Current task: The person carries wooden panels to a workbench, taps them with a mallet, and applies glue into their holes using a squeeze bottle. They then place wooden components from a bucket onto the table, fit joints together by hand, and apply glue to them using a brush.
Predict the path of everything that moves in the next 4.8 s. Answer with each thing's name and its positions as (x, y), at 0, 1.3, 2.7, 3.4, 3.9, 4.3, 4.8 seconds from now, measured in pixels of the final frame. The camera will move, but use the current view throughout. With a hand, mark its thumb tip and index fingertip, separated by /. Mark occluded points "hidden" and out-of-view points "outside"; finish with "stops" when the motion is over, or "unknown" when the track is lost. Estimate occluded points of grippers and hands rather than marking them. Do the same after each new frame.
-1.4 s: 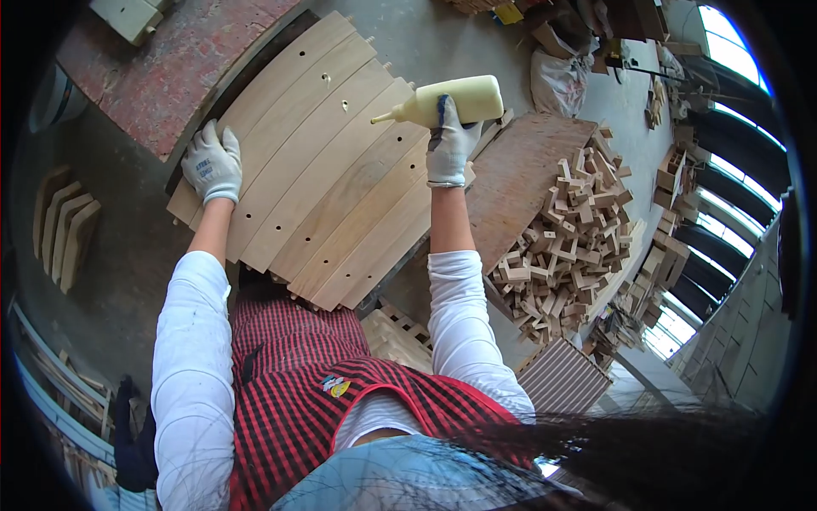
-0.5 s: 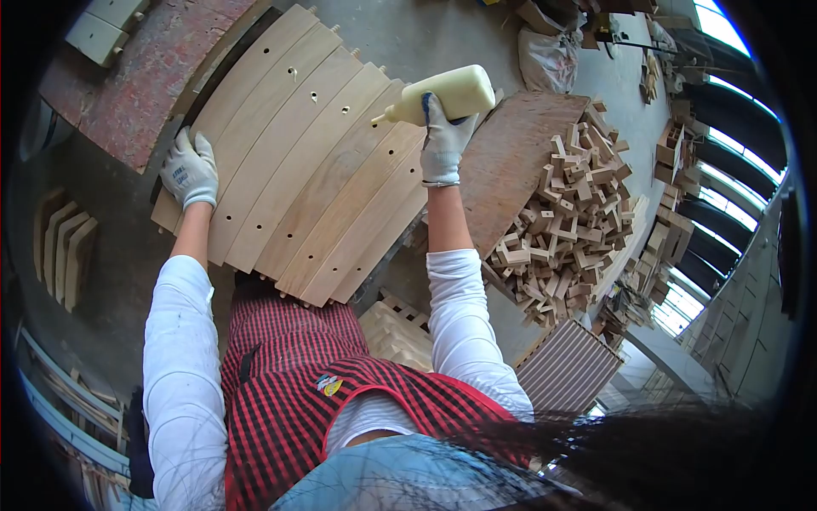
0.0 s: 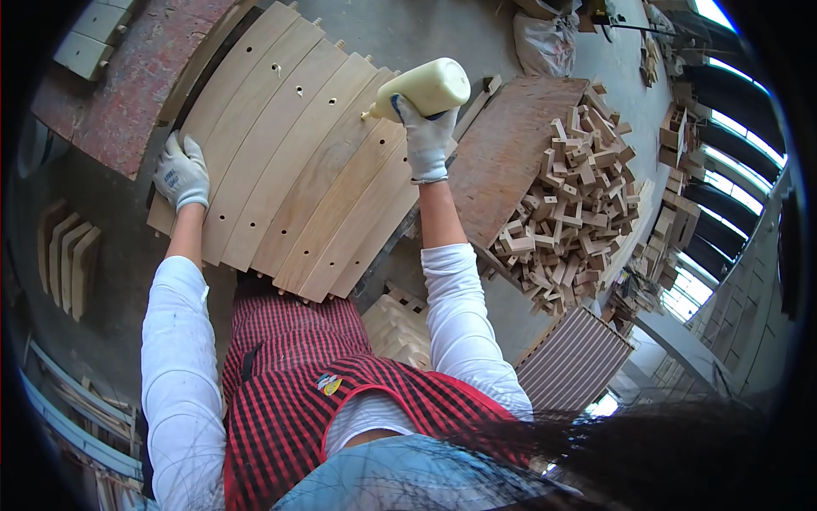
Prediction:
pale yellow glue squeeze bottle: (423, 91) (477, 158) (474, 311) (477, 337) (411, 405) (351, 401) (331, 351)
left hand: (187, 138)/(174, 136) (187, 137)/(174, 137) (379, 239)/(389, 234) (468, 365)/(505, 345) (400, 438)/(453, 423) (351, 431)/(374, 390) (340, 367)/(342, 335)
right hand: (406, 101)/(441, 83) (473, 157)/(490, 155) (484, 319)/(479, 304) (475, 328)/(466, 311) (438, 384)/(417, 364) (375, 414)/(369, 374) (322, 384)/(322, 332)

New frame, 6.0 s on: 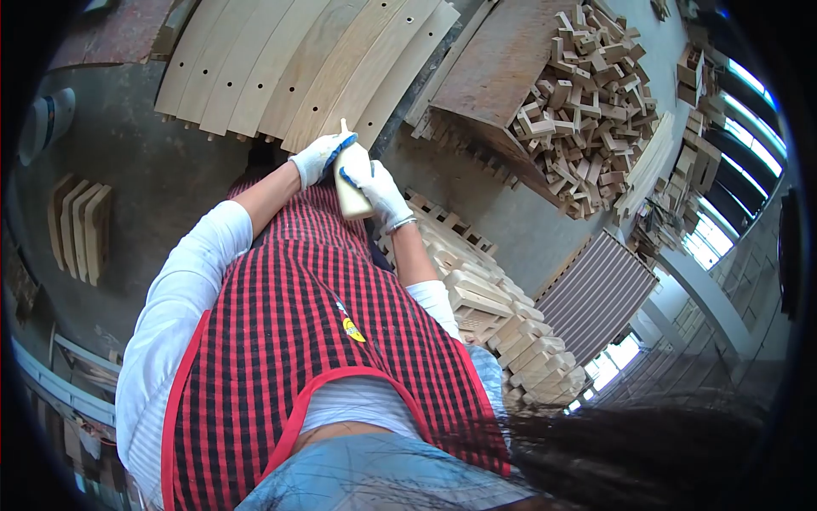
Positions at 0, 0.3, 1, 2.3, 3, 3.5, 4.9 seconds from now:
pale yellow glue squeeze bottle: (352, 179) (358, 175) (391, 198) (386, 124) (369, 78) (363, 49) (323, 17)
left hand: (355, 136)/(358, 145) (353, 134)/(356, 143) (412, 202)/(431, 191) (274, 111)/(286, 97) (176, 65)/(182, 59) (197, 49)/(198, 39) (198, 53)/(195, 43)
right hand: (348, 173)/(359, 172) (355, 169)/(362, 168) (373, 211)/(369, 168) (395, 135)/(389, 117) (366, 72)/(383, 78) (352, 47)/(383, 49) (311, 15)/(342, 12)

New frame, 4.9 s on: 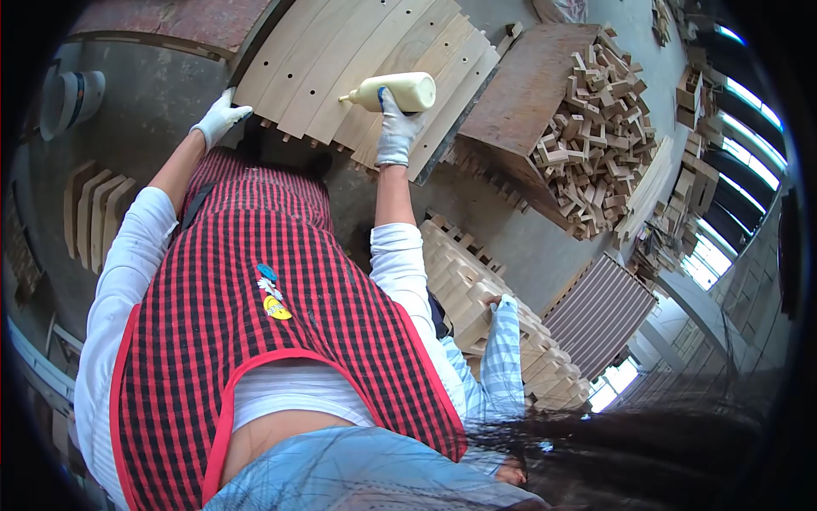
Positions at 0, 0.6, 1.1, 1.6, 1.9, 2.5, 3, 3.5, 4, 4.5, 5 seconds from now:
pale yellow glue squeeze bottle: (394, 93) (370, 79) (361, 71) (333, 62) (334, 48) (340, 60) (291, 56) (273, 57) (433, 4) outside outside
left hand: (248, 109)/(237, 91) (251, 111)/(235, 91) (253, 115)/(239, 95) (256, 120)/(243, 97) (258, 122)/(246, 100) (272, 129)/(263, 110) (275, 110)/(261, 32) (252, 82)/(259, 2) unknown
right hand: (385, 91)/(412, 88) (361, 81)/(392, 72) (346, 74)/(381, 62) (322, 70)/(356, 49) (325, 52)/(357, 40) (353, 53)/(359, 50) (336, 61)/(297, 43) (331, 42)/(285, 15) (459, 13)/outside outside outside

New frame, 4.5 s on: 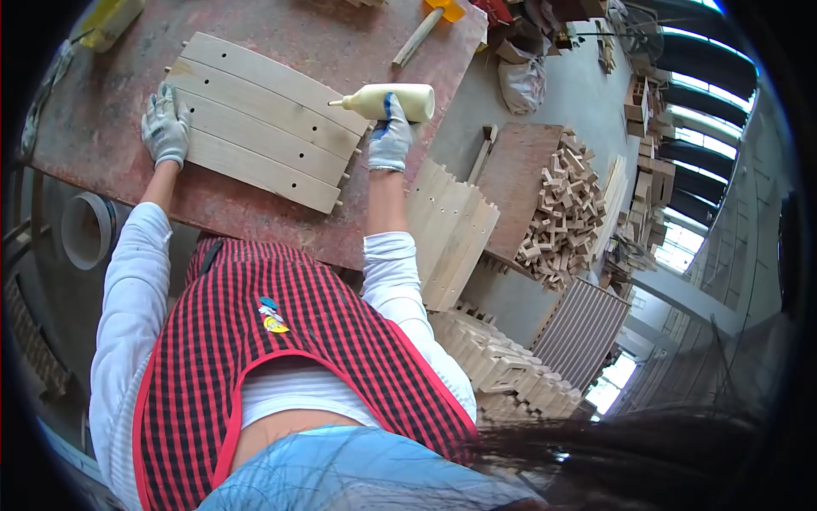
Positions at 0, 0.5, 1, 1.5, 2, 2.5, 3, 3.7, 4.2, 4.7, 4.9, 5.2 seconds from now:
pale yellow glue squeeze bottle: (391, 102) (379, 85) (380, 88) (360, 98) (351, 118) (330, 127) (323, 156) (285, 62) (240, 12) (225, 28) (213, 32) (197, 35)
right hand: (393, 101)/(410, 98) (370, 90)/(402, 78) (383, 84)/(408, 76) (365, 94)/(393, 85) (357, 112)/(387, 97) (335, 130)/(367, 105) (331, 152)/(362, 131) (318, 52)/(327, 53) (264, 8)/(298, 1) (253, 21)/(281, 9) (241, 26)/(272, 12) (226, 32)/(252, 9)

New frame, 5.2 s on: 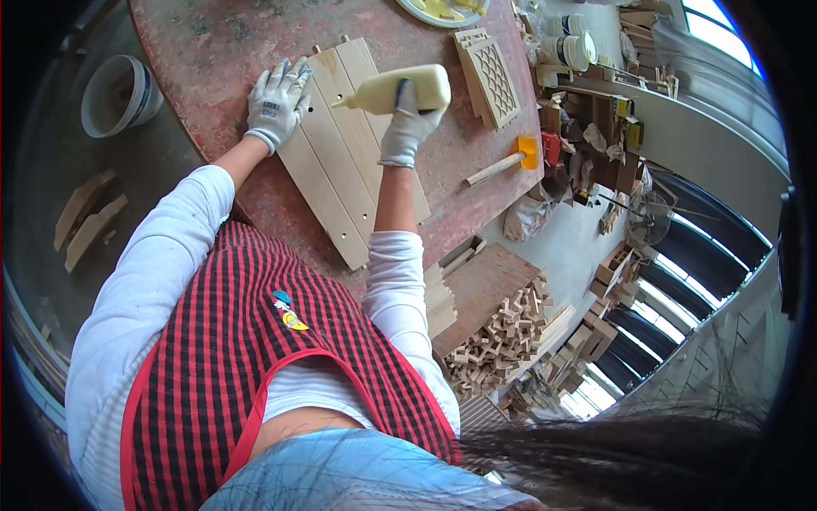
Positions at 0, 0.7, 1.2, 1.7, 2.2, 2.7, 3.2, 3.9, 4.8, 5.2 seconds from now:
pale yellow glue squeeze bottle: (402, 91) (369, 90) (356, 108) (350, 108) (404, 141) (463, 207) (470, 210) (481, 206) stops
white plastic bucket with blue label: (121, 96) (121, 96) (121, 96) (121, 96) (121, 96) (121, 96) (121, 96) (121, 96) (126, 79) (89, 70)
left hand: (305, 91)/(308, 67) (294, 88)/(306, 67) (273, 87)/(295, 68) (273, 93)/(296, 75) (271, 92)/(295, 77) (231, 155)/(250, 137) (186, 173)/(199, 154) (116, 224)/(120, 218) (111, 118)/(110, 123) (77, 99)/(74, 106)
right hand: (401, 85)/(432, 83) (367, 92)/(399, 83) (362, 105)/(384, 102) (339, 114)/(374, 106) (445, 166)/(433, 152) (487, 225)/(488, 215) (491, 222)/(492, 213) (241, 145)/(236, 136) (120, 100)/(122, 105) (73, 93)/(81, 82)

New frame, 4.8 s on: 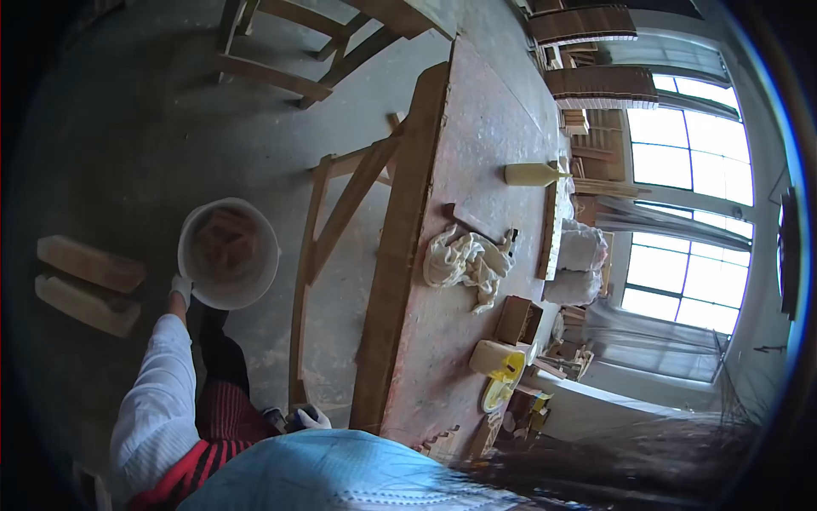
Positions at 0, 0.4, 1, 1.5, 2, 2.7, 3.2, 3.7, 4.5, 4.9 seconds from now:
white plastic bucket with blue label: (230, 254) (233, 265) (417, 502) (535, 478) (530, 451) (533, 426) (499, 441) (442, 437) (271, 231) (303, 266)
left hand: (192, 284)/(183, 279) (198, 289)/(180, 275) (131, 450)/(105, 425) outside outside (370, 484)/(358, 445) (436, 442)/(429, 410) (382, 446)/(378, 407) (235, 253)/(236, 253) (291, 262)/(294, 261)
right hand: (299, 411)/(294, 410) (268, 392)/(277, 376) (375, 475)/(362, 463) (529, 440)/(519, 434) (541, 431)/(531, 427) (550, 468)/(539, 466) (455, 478)/(454, 470) (432, 487)/(435, 475) (396, 431)/(392, 428) (478, 427)/(479, 418)

